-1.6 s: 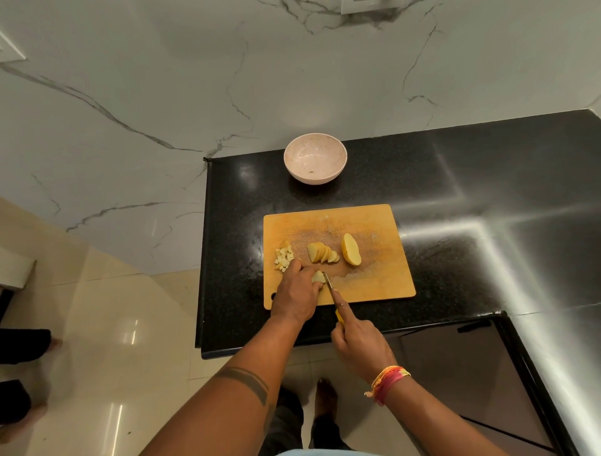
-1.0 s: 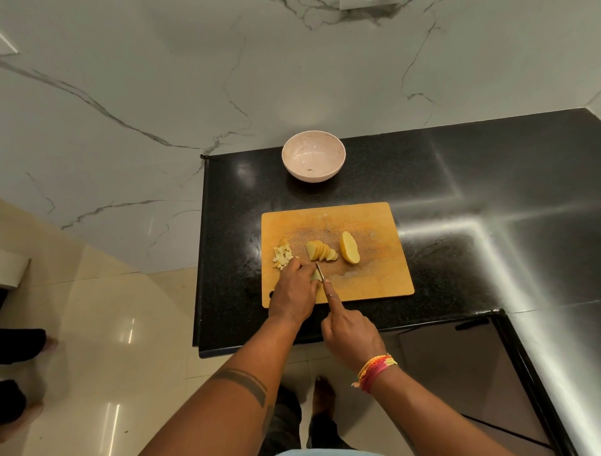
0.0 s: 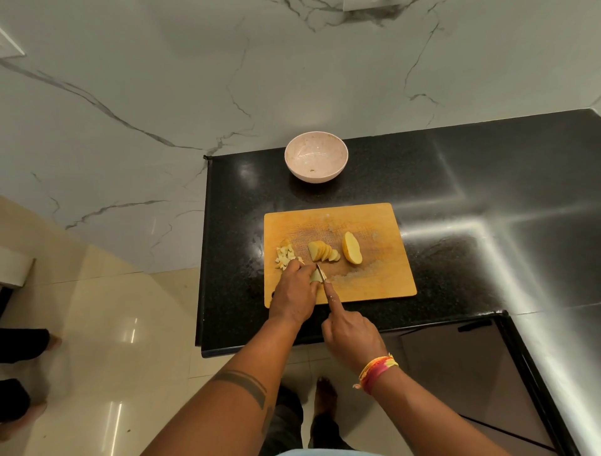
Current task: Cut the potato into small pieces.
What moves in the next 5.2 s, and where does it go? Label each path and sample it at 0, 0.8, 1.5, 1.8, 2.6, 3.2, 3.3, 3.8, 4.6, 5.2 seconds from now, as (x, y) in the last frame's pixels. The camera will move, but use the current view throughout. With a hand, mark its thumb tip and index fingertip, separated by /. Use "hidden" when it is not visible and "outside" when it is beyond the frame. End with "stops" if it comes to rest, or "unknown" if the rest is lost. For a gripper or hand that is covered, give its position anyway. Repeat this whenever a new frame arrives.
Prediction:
small knife with yellow handle: (327, 286) (334, 301) (325, 290) (333, 303) (319, 287) (346, 293) (340, 297) (311, 279) (316, 281) (327, 274)
potato slice: (317, 276) (317, 277) (318, 276) (317, 276) (317, 275) (316, 275) (316, 276) (297, 266) (299, 264) hidden
left hand: (316, 277)/(313, 260) (318, 282)/(317, 264) (313, 276)/(311, 264) (317, 278)/(312, 266) (306, 275)/(307, 267) (309, 275)/(305, 269) (318, 281)/(308, 267) (296, 271)/(293, 264) (301, 267)/(297, 265) (306, 258)/(303, 251)
right hand: (330, 318)/(331, 277) (337, 335)/(339, 290) (328, 327)/(329, 284) (337, 340)/(339, 294) (323, 322)/(325, 281) (344, 330)/(351, 286) (340, 330)/(347, 287) (312, 312)/(314, 271) (318, 318)/(323, 276) (328, 305)/(332, 264)

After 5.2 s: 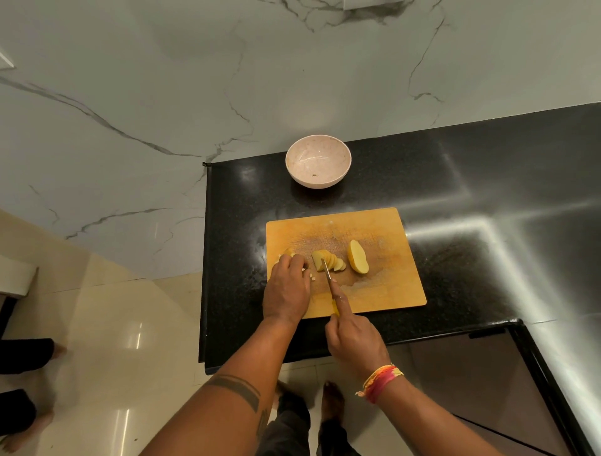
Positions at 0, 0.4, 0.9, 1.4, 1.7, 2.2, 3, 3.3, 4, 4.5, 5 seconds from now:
small knife with yellow handle: (332, 287) (336, 279) (340, 280) (345, 288) (345, 283) (359, 309) (348, 303) (344, 298) (353, 322) (340, 297) (350, 324)
potato slice: (317, 262) (320, 258) (317, 255) (323, 258) (321, 256) (333, 291) stops
left hand: (311, 269)/(307, 261) (323, 263)/(319, 244) (321, 260)/(322, 243) (329, 262)/(324, 246) (318, 260)/(320, 246) (330, 293)/(332, 280) (334, 295)/(332, 276) (331, 294)/(333, 280) (331, 294)/(330, 275) stops
right hand: (334, 319)/(338, 276) (338, 311)/(340, 270) (341, 311)/(344, 269) (346, 320)/(348, 277) (346, 313)/(348, 272) (358, 342)/(362, 298) (350, 340)/(353, 295) (346, 332)/(349, 290) (358, 365)/(363, 315) (340, 330)/(344, 288) (356, 367)/(360, 317)

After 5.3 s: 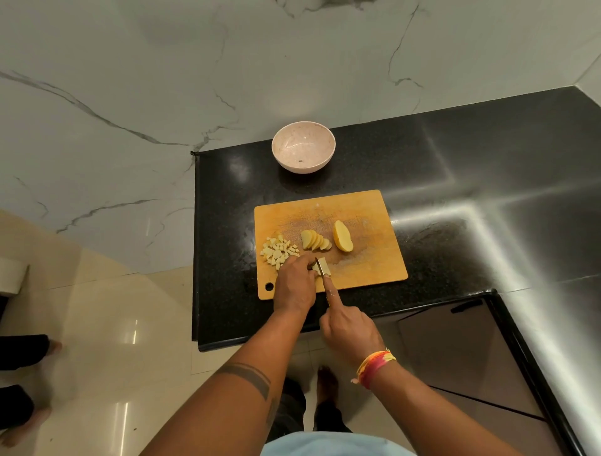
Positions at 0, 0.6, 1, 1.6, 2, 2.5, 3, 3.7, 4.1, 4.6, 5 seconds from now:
small knife with yellow handle: (326, 280) (334, 296) (346, 278) (336, 284) (329, 276) (334, 291) (325, 275) (328, 286) (318, 279) (337, 282) (315, 281)
potato slice: (321, 267) (321, 267) (324, 263) (320, 266) (321, 267) (322, 268) (319, 266) (318, 267) (318, 267) (318, 266) (302, 265)
left hand: (311, 271)/(317, 258) (311, 265)/(313, 253) (329, 268)/(318, 253) (316, 271)/(316, 250) (315, 269)/(317, 259) (317, 268)/(317, 260) (313, 266)/(315, 254) (311, 271)/(311, 253) (309, 269)/(309, 260) (313, 270)/(312, 253) (295, 269)/(294, 254)
right hand: (328, 313)/(331, 273) (342, 335)/(343, 290) (349, 310)/(351, 269) (336, 316)/(340, 275) (332, 308)/(334, 267) (339, 331)/(342, 286) (327, 310)/(329, 269) (330, 321)/(333, 277) (322, 317)/(323, 274) (337, 319)/(345, 277) (310, 317)/(320, 276)

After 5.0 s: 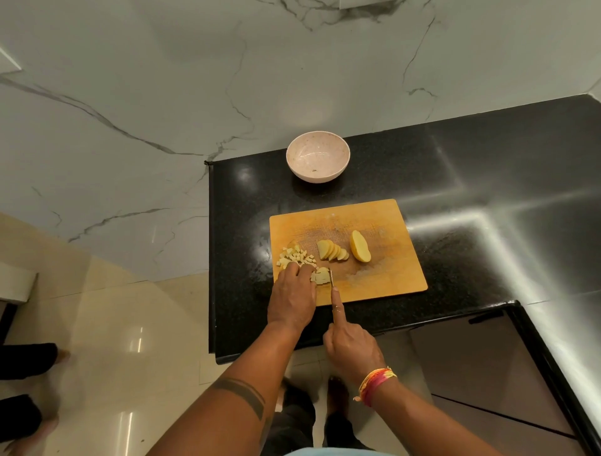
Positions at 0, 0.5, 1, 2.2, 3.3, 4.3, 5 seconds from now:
small knife with yellow handle: (334, 292) (324, 280) (335, 274) (360, 289) (353, 303) (352, 307) (343, 298)
potato slice: hidden hidden (323, 248) (340, 277) stops
left hand: (313, 280)/(312, 265) (316, 282)/(310, 269) (313, 262)/(312, 255) (343, 285)/(346, 264) (338, 280)/(339, 266) (336, 283)/(336, 280) (333, 282)/(336, 279)
right hand: (330, 329)/(340, 287) (325, 317)/(331, 274) (336, 308)/(341, 267) (360, 320)/(365, 280) (357, 347)/(362, 300) (356, 353)/(360, 305) (345, 335)/(349, 290)

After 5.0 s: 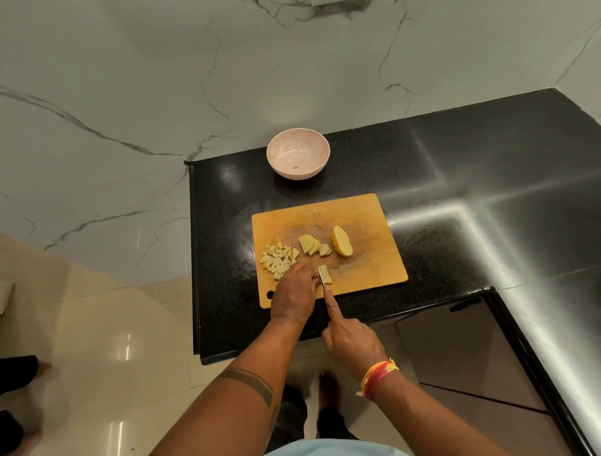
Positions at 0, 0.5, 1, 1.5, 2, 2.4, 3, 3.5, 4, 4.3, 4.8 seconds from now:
small knife with yellow handle: (326, 291) (332, 290) (348, 283) (335, 289) (327, 281) (334, 295) (328, 292) (320, 283) (329, 299) (334, 289) (299, 277)
potato slice: (323, 275) (321, 275) (327, 273) (320, 272) (320, 272) (317, 273) (318, 273) (318, 272) (317, 272) (318, 273) (295, 267)
left hand: (316, 276)/(319, 274) (316, 273)/(316, 268) (323, 277)/(325, 258) (317, 277)/(318, 256) (316, 270)/(318, 258) (316, 275)/(317, 257) (315, 270)/(315, 256) (310, 275)/(314, 263) (309, 270)/(311, 258) (315, 277)/(313, 258) (291, 269)/(290, 261)
right hand: (329, 328)/(332, 283) (335, 326)/(340, 282) (349, 316)/(353, 276) (338, 321)/(341, 279) (331, 318)/(333, 275) (339, 335)/(343, 289) (331, 332)/(334, 286) (323, 320)/(325, 277) (335, 339)/(338, 293) (332, 327)/(341, 283) (302, 312)/(305, 269)

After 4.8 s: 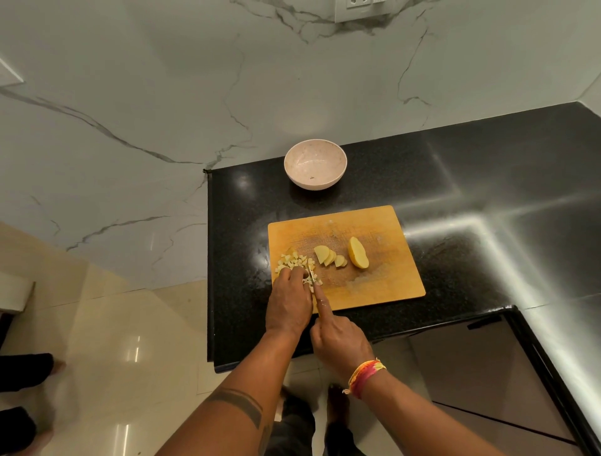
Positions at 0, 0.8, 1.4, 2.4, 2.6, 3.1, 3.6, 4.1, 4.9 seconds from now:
small knife with yellow handle: (316, 289) (337, 275) (363, 301) (351, 297) (353, 299) (361, 314) (347, 298) (366, 306) (357, 303)
potato slice: (321, 253) (322, 254) (346, 290) (344, 290) (345, 290) (344, 287) stops
left hand: (307, 280)/(306, 272) (318, 257)/(321, 235) (346, 298)/(353, 277) (340, 290)/(343, 279) (341, 289)/(342, 283) (340, 291)/(340, 289) (336, 290)/(339, 282) (349, 290)/(339, 274) (337, 287)/(338, 269)
right hand: (318, 324)/(321, 281) (336, 305)/(341, 266) (364, 333)/(367, 290) (355, 331)/(356, 287) (356, 336)/(359, 293) (366, 357)/(369, 309) (352, 334)/(353, 290) (370, 344)/(374, 300) (360, 337)/(363, 295)

